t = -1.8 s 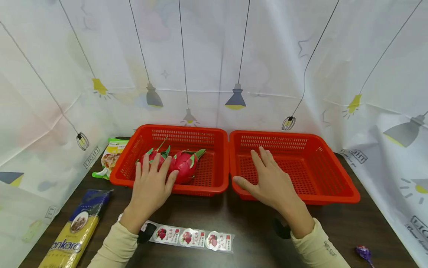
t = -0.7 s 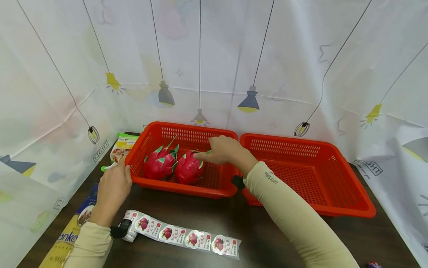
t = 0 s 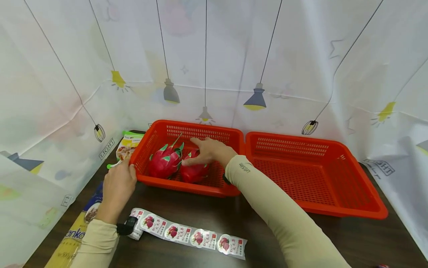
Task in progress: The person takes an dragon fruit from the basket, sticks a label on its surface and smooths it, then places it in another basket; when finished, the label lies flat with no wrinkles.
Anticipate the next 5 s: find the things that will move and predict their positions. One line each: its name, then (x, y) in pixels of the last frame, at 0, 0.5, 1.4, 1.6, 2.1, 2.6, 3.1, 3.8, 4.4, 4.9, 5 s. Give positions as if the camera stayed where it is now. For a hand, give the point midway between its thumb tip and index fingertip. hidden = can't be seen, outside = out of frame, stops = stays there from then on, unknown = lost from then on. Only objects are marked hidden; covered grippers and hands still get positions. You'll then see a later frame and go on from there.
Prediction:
pink dragon fruit: (194, 169) (195, 169) (196, 168) (197, 168) (199, 165) (213, 151) (239, 178) (272, 246) outside (283, 260) (282, 259)
right hand: (195, 151) (191, 159) (193, 163) (195, 162) (197, 157) (212, 146) (237, 175) (268, 243) outside (278, 252) (277, 250)

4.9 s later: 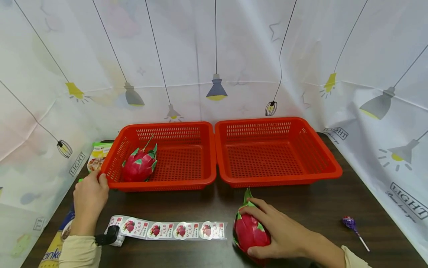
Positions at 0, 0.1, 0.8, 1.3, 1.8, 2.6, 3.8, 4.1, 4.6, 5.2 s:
pink dragon fruit: (251, 232) (251, 231) (250, 231) (249, 231) (247, 231) (241, 230) stops
roll of fruit labels: (159, 230) (159, 230) (159, 230) (144, 228) (138, 227) (193, 222) (175, 231) (176, 232) (174, 231) (154, 232)
white dragon fruit sticker label: (212, 230) (212, 230) (212, 230) (212, 230) (206, 218) (218, 212) (213, 216) (221, 203) (244, 198) (259, 206)
white dragon fruit sticker label: (186, 230) (186, 230) (186, 230) (186, 230) (187, 222) (194, 222) (189, 225) (188, 225) (186, 228) (183, 227)
left hand: (112, 171) (112, 171) (174, 191) (199, 227) (195, 221) (208, 220) (204, 212) (202, 213) (198, 217) (227, 214)
right hand: (249, 227) (248, 225) (248, 220) (250, 218) (246, 216) (219, 201) (221, 207) (230, 197) (252, 188) (272, 203)

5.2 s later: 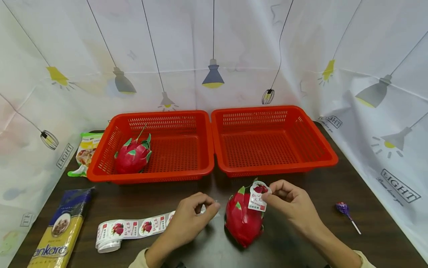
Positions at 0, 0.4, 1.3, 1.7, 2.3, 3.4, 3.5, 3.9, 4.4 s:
pink dragon fruit: (244, 217) (244, 216) (246, 215) (247, 214) (246, 213) (248, 213) (248, 213) (250, 213) (259, 219)
white dragon fruit sticker label: (258, 197) (255, 209) (255, 216) (254, 216) (251, 218) (246, 219) (246, 219) (246, 218) (251, 224)
left hand: (226, 205) (256, 214) (256, 225) (253, 219) (253, 208) (254, 210) (253, 208) (254, 208) (261, 212)
right hand: (271, 193) (269, 208) (266, 207) (264, 202) (263, 202) (337, 148) (334, 149) stops

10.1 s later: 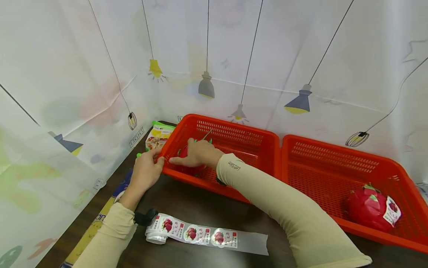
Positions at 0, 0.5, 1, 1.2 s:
right hand: (190, 154) (192, 153) (197, 152) (199, 148)

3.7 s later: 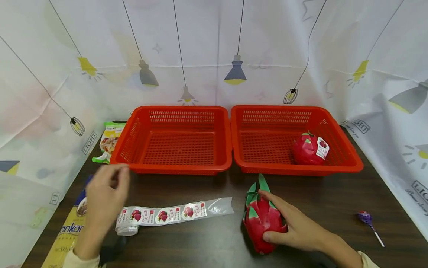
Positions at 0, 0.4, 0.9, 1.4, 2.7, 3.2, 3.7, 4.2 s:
roll of fruit labels: (167, 215) (175, 213) (175, 213) (182, 205) (193, 210) (189, 220) (184, 217) (182, 213)
white dragon fruit sticker label: (193, 211) (193, 211) (192, 210) (198, 203) (227, 213) (224, 219) (232, 211) (269, 196)
right hand: (267, 207) (271, 203) (271, 189) (243, 186) (235, 206) (234, 210) (247, 202) (282, 189)

